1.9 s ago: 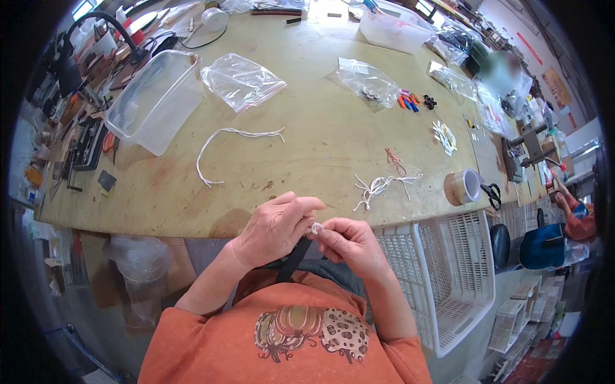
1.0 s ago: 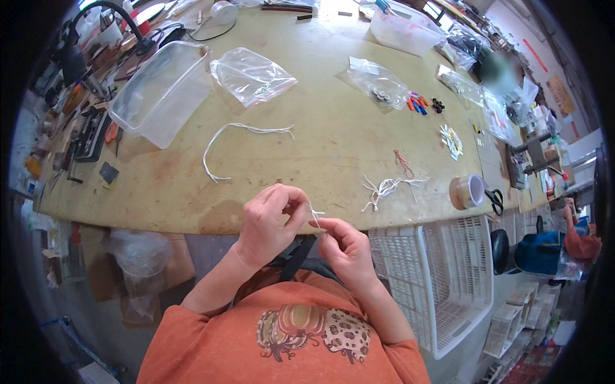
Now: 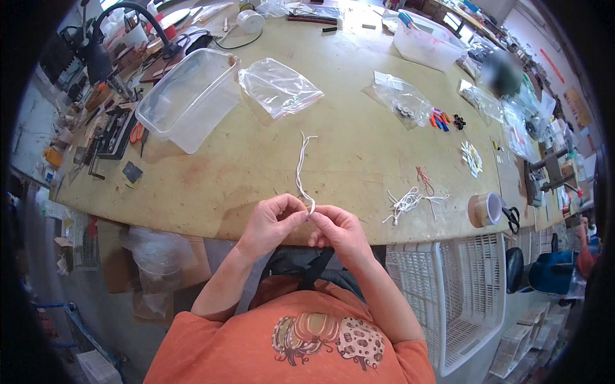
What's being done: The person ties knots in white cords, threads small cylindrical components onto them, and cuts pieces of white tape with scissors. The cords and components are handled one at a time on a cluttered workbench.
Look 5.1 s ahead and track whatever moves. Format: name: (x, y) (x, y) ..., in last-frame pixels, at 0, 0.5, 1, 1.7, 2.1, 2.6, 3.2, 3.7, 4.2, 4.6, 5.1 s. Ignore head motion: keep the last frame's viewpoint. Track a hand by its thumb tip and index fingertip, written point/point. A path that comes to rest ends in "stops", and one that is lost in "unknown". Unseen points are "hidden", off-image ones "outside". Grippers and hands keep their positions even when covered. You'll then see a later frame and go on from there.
white cord: (300, 182) (268, 177) (227, 174) (356, 215) (354, 218) (348, 225) (334, 243) (348, 225) (336, 245) (342, 235) (323, 227)
white cord: (300, 182) (347, 186) (355, 181) stops
white cord: (300, 182) (345, 185) stops
left hand: (302, 213)/(302, 213) (213, 171)/(211, 168) (225, 181)/(221, 173) (315, 222)/(324, 212) (325, 210)/(343, 200) (335, 212)/(348, 234) (325, 235)/(330, 240) (334, 240)/(348, 225) (331, 227)/(338, 218) (332, 241)/(332, 237) (319, 232)/(318, 231)
right hand: (316, 215)/(308, 214) (376, 185)/(374, 187) (375, 192)/(380, 173) (373, 210)/(365, 214) (366, 219)/(364, 221) (375, 219)/(374, 221) (345, 242)/(342, 240) (346, 234)/(339, 236) (339, 246)/(332, 253) (339, 244)/(332, 238) (325, 242)/(321, 231)

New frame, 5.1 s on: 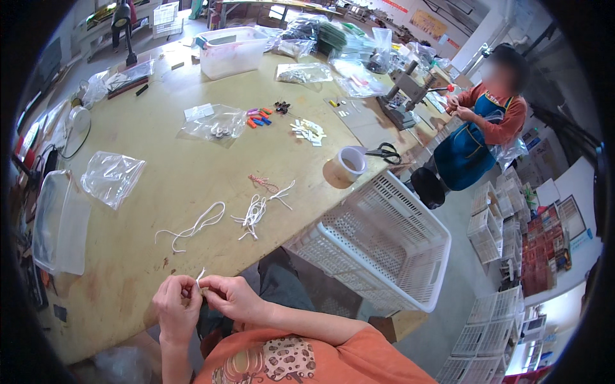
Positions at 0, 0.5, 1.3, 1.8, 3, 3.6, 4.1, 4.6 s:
white cord: (200, 224) (200, 224) (185, 242) (113, 284) (219, 265) (216, 285) (214, 265) (208, 295)
left hand: (193, 287)/(189, 287) (189, 279)/(186, 278) (167, 259)/(162, 259) (132, 285)/(125, 281) (199, 270)/(222, 275) (203, 287)/(208, 290) (206, 285)/(206, 268) (198, 280)/(194, 271)
right hand: (204, 291)/(196, 284) (218, 291)/(212, 287) (203, 257)/(196, 225) (192, 275)/(176, 247) (211, 266)/(216, 272) (217, 286)/(212, 280) (211, 272)/(209, 272) (210, 296)/(206, 304)

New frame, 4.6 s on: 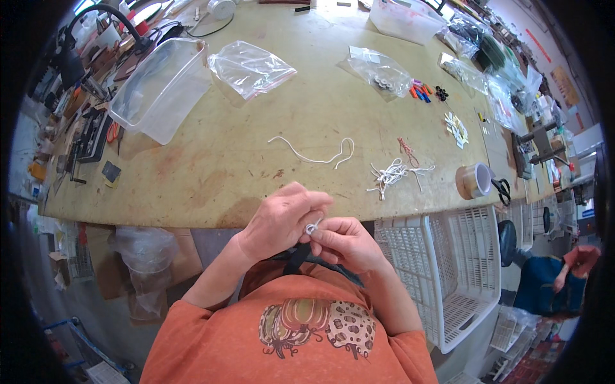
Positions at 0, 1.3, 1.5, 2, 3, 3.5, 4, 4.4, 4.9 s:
white cord: (312, 228) (389, 151) stops
white cord: (318, 161) (321, 164) (324, 173) (333, 191) (337, 197) (319, 217) (327, 198) (319, 213) (321, 205)
left hand: (315, 209)/(322, 199) (308, 171)/(307, 165) (311, 185)/(309, 181) (314, 199)/(318, 190) (322, 190)/(333, 203) (311, 208)/(313, 214) (313, 209)/(323, 197) (306, 205)/(313, 193) (308, 214)/(311, 210)
right hand: (317, 231)/(306, 236) (364, 195)/(369, 175) (334, 203)/(332, 188) (328, 201)/(326, 202) (357, 191)/(349, 196) (326, 220)/(324, 215) (326, 210)/(320, 203) (321, 219)/(314, 223) (319, 215)/(311, 214)

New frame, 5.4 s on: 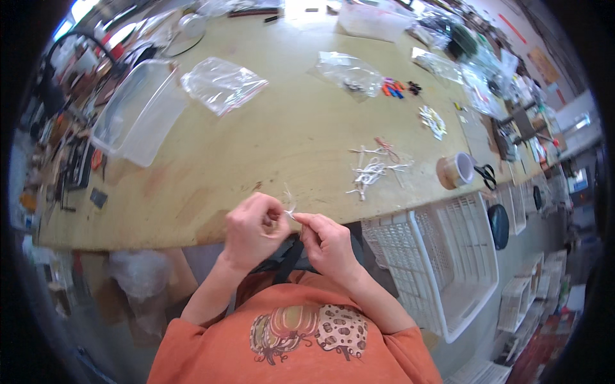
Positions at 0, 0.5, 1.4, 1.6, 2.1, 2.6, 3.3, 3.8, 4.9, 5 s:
roll of white-backed tape: (457, 170) (457, 170) (458, 166) (422, 185) (300, 196) (264, 185) (274, 187) (256, 188) (215, 198) (219, 198)
small strip of tape: hidden hidden (480, 175) (480, 175) (473, 169) (441, 176) (429, 185) (417, 190) stops
left hand: (279, 213)/(275, 212) (341, 192)/(340, 151) (357, 202)/(364, 181) (390, 210)/(380, 176) (283, 197)/(282, 160) (249, 186)/(247, 154) (260, 190)/(257, 155) (242, 220)/(233, 160) (205, 208)/(192, 178) (208, 198)/(205, 169)
right hand: (306, 229)/(298, 215) (402, 210)/(407, 198) (444, 176)/(447, 176) (406, 208)/(407, 207) (454, 174)/(466, 170) (436, 192)/(444, 184) (431, 195)/(432, 195) (345, 211)/(345, 205) (306, 236)/(300, 232) (308, 249)/(301, 245)

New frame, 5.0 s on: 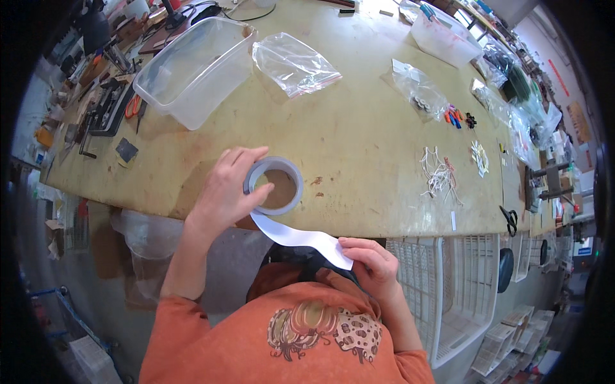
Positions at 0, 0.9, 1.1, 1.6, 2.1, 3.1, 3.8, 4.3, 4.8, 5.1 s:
roll of white-backed tape: (274, 185) (235, 142) (209, 142) (188, 146) (193, 149) stops
black scissors: (509, 219) (509, 219) (509, 219) (509, 219) (509, 219) (509, 219) (501, 215) (500, 240) (399, 244) (395, 232)
left hand: (261, 183)/(265, 151) (204, 170)/(220, 157) (194, 171)/(198, 147) (189, 170)/(188, 139) (381, 253)/(389, 246) (364, 220)/(365, 235) (318, 196)/(317, 188) (348, 221)/(348, 214) (358, 249)/(361, 237) (349, 233)/(352, 233)
right hand: (351, 255)/(347, 252) (384, 238)/(385, 233) (385, 236)/(387, 231) (398, 228)/(399, 223) (400, 225)/(404, 220) (402, 230)/(397, 231) (507, 226)/(511, 208) (497, 246)/(503, 233) (375, 266)/(385, 244) (370, 245)/(380, 229)

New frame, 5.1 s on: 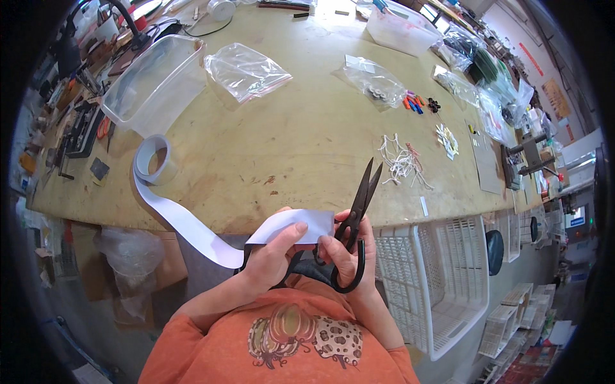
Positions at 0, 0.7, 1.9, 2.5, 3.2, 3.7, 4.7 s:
black scissors: (355, 221) (329, 245) (326, 241) (325, 240) (334, 234) (346, 232) (367, 212)
small strip of tape: hidden hidden hidden (324, 201) (333, 201) (346, 195) (344, 170)
left hand: (303, 226)/(308, 226) (300, 204)/(299, 207) (297, 204)/(296, 207) (298, 202)/(297, 205) (293, 197)/(311, 195) (309, 186)/(328, 187) (331, 217)/(338, 196)
right hand: (327, 236)/(338, 220) (310, 259)/(320, 236) (308, 255)/(318, 238) (307, 250)/(320, 241) (349, 234)/(312, 242) (357, 233)/(324, 237) (338, 225)/(342, 206)

